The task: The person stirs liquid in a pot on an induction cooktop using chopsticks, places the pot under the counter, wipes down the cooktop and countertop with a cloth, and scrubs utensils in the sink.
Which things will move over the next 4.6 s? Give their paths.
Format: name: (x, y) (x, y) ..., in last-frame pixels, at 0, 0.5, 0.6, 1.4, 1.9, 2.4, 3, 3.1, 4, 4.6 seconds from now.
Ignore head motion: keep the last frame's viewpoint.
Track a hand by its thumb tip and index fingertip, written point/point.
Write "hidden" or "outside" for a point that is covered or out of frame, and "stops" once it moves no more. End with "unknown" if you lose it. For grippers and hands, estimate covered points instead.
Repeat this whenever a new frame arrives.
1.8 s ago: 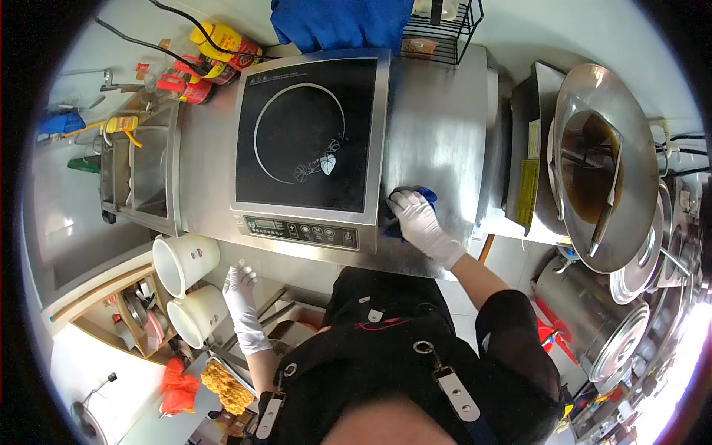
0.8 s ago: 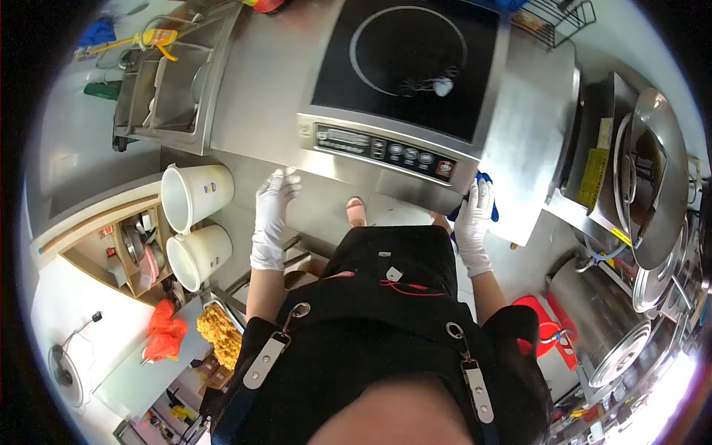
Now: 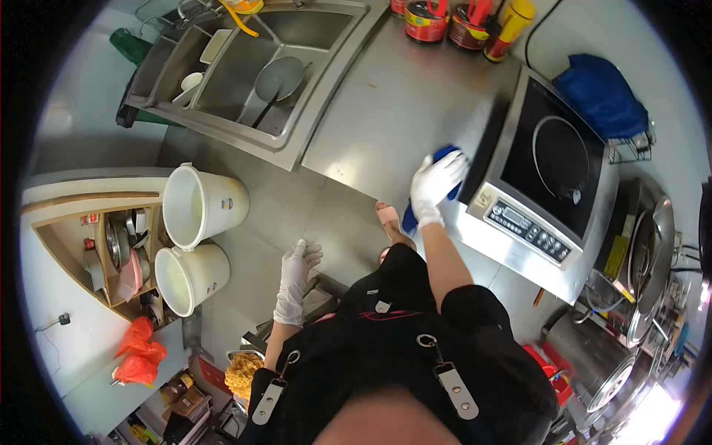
small dark blue cloth: (438, 182) (410, 85) (410, 87) (448, 90) (387, 83) (395, 113) (489, 76) (493, 71) (423, 104) (381, 113)
left hand: (301, 240)/(313, 240) (288, 175)/(294, 176) (306, 150)/(308, 149) (373, 82)/(373, 83) (225, 82)/(226, 76) (230, 86)/(231, 81) (240, 97)/(239, 92) (242, 100)/(240, 96) (243, 85)/(245, 83) (275, 66)/(281, 64)
right hand: (429, 157)/(460, 151) (418, 64)/(422, 53) (416, 67)/(420, 54) (460, 76)/(468, 63) (365, 74)/(377, 56) (417, 99)/(422, 84) (500, 64)/(512, 56) (509, 59)/(516, 50) (430, 93)/(432, 75) (393, 90)/(406, 77)

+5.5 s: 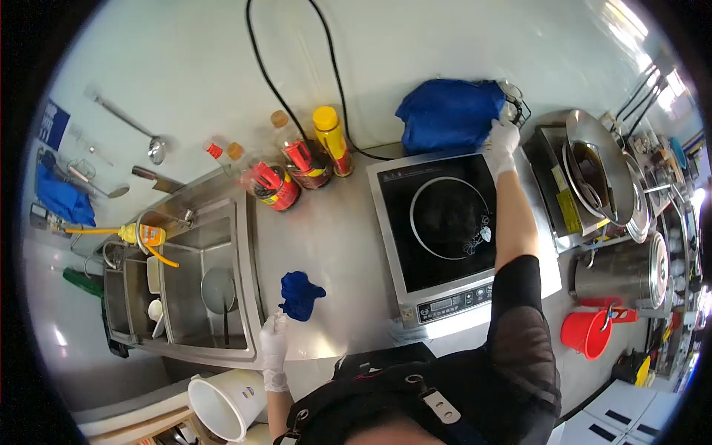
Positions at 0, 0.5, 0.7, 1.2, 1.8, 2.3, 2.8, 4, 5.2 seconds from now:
larger bright blue towel: (451, 115) (436, 88) (401, 96) (310, 74) (279, 124) (329, 90) (314, 52) (460, 176) (471, 268)
black power cord with plug: (270, 83) (270, 83) (270, 83) (277, 77) (248, 69) (239, 96) (256, 91) (283, 98) (283, 98)
left hand: (282, 320)/(281, 313) (244, 254)/(243, 242) (252, 153)/(252, 141) (292, 114)/(299, 110) (266, 121)/(270, 120) (246, 108)/(258, 110) (260, 113)/(272, 116) (284, 179)/(286, 168) (318, 314)/(324, 311)
right hand: (492, 119)/(495, 122) (467, 35)/(461, 30) (439, 9)/outside outside/(279, 5) (260, 107)/(256, 102) (324, 38)/(318, 32) (293, 16)/(303, 12) (471, 156)/(489, 148) (490, 253)/(506, 239)

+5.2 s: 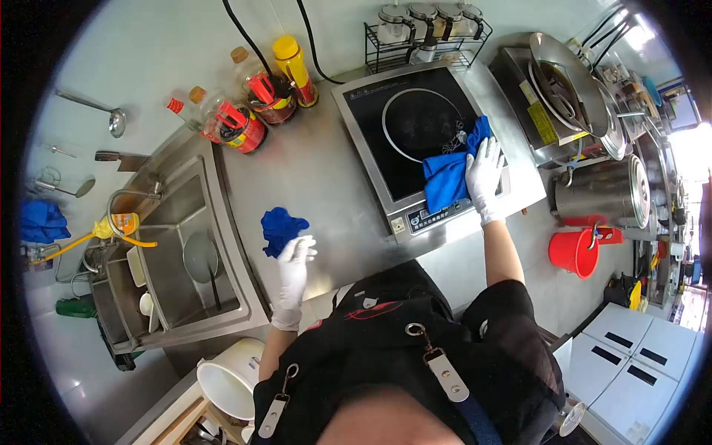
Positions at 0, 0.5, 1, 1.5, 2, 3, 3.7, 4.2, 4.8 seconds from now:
larger bright blue towel: (454, 172) (442, 100) (478, 147) (492, 155) (451, 176) (485, 159) (380, 139) (411, 179) (485, 178)
left hand: (304, 241)/(310, 237) (385, 205)/(376, 205) (392, 196)/(385, 199) (388, 199)/(385, 201) (385, 203)/(381, 206) (384, 204)/(384, 206) (389, 199)/(391, 203) (368, 202)/(381, 198) (394, 192)/(392, 195)
right hand: (470, 155)/(485, 140) (445, 76)/(444, 60) (490, 148)/(484, 132) (505, 138)/(501, 127) (439, 188)/(429, 160) (476, 135)/(476, 114) (359, 131)/(346, 117) (392, 195)/(377, 168) (496, 150)/(503, 139)

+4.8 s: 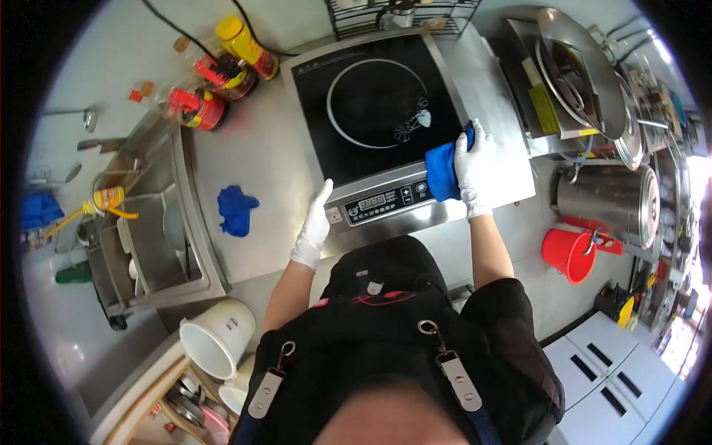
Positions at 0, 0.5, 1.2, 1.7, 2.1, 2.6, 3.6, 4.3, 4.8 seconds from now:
larger bright blue towel: (446, 168) (407, 193) (479, 89) (476, 50) (480, 61) (525, 190) (501, 34) (406, 64) (408, 41)
induction cooktop: (378, 120) (325, 152) (303, 161) stops
left hand: (328, 179)/(334, 180) (272, 219)/(287, 217) (252, 233)/(257, 233) (248, 234)/(249, 237) (243, 239)/(237, 244) (252, 230)/(251, 237) (245, 241)/(249, 241) (252, 235)/(257, 238) (253, 235)/(257, 238)
right hand: (464, 136)/(476, 123) (439, 166)/(448, 156) (480, 73)/(502, 67) (476, 39)/(478, 23) (482, 47)/(488, 35) (542, 180)/(546, 171) (505, 18)/(510, 13) (392, 80)/(388, 62) (398, 47)/(395, 32)

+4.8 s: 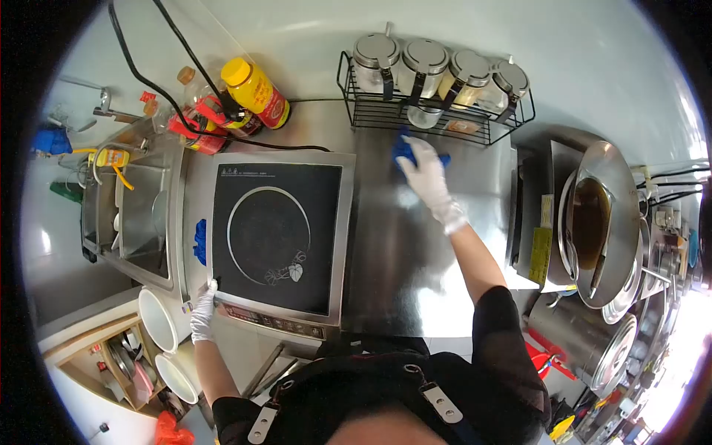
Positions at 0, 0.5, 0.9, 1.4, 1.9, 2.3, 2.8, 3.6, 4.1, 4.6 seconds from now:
larger bright blue towel: (416, 155) (351, 144) (302, 113) (316, 126) (329, 121) (364, 163) (486, 183) (392, 287) (364, 287) (376, 308)
induction cooktop: (278, 239) (278, 239) (278, 239) (278, 239) (278, 239) (278, 239) (278, 239) (278, 239) (278, 239) (297, 239)
left hand: (214, 279)/(218, 279) (216, 282)/(218, 281) (215, 283)/(216, 283) (215, 283)/(216, 285) (214, 281)/(216, 282) (215, 285)/(218, 282) (213, 283)/(217, 282) (207, 263)/(211, 258) (208, 263)/(211, 260) (229, 270)/(230, 267)
right hand: (402, 158)/(407, 138) (332, 162)/(324, 151) (297, 113)/(292, 96) (309, 144)/(300, 133) (324, 130)/(319, 118) (363, 164)/(358, 145) (494, 176)/(499, 164) (381, 304)/(379, 289) (352, 317)/(341, 305) (374, 302)/(378, 289)

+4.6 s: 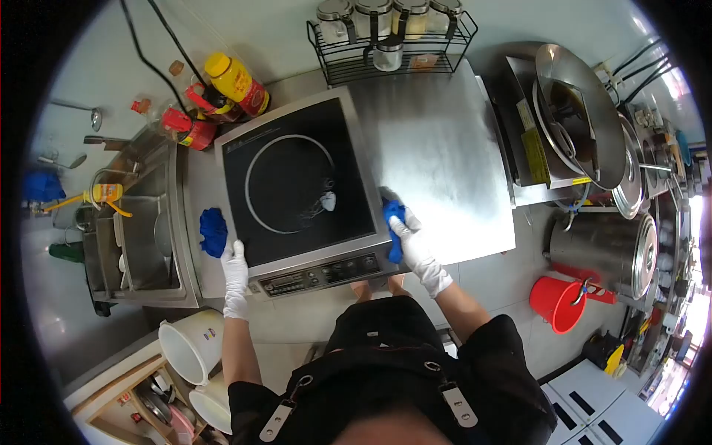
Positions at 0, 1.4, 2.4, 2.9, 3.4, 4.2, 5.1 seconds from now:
larger bright blue towel: (394, 227) (295, 279) (279, 114) (239, 124) (209, 66) (250, 90) (220, 143)
induction cooktop: (300, 191) (368, 155) stops
left hand: (238, 239)/(239, 242) (190, 287)/(199, 282) (185, 248)/(192, 245) (178, 174)/(182, 165) (196, 134)/(200, 125) (211, 66)/(221, 50) (183, 138)/(179, 134)
right hand: (391, 218)/(390, 208) (284, 288)/(281, 274) (267, 101)/(271, 89) (244, 113)/(246, 101) (199, 55)/(212, 49) (252, 77)/(259, 79) (210, 143)/(216, 132)

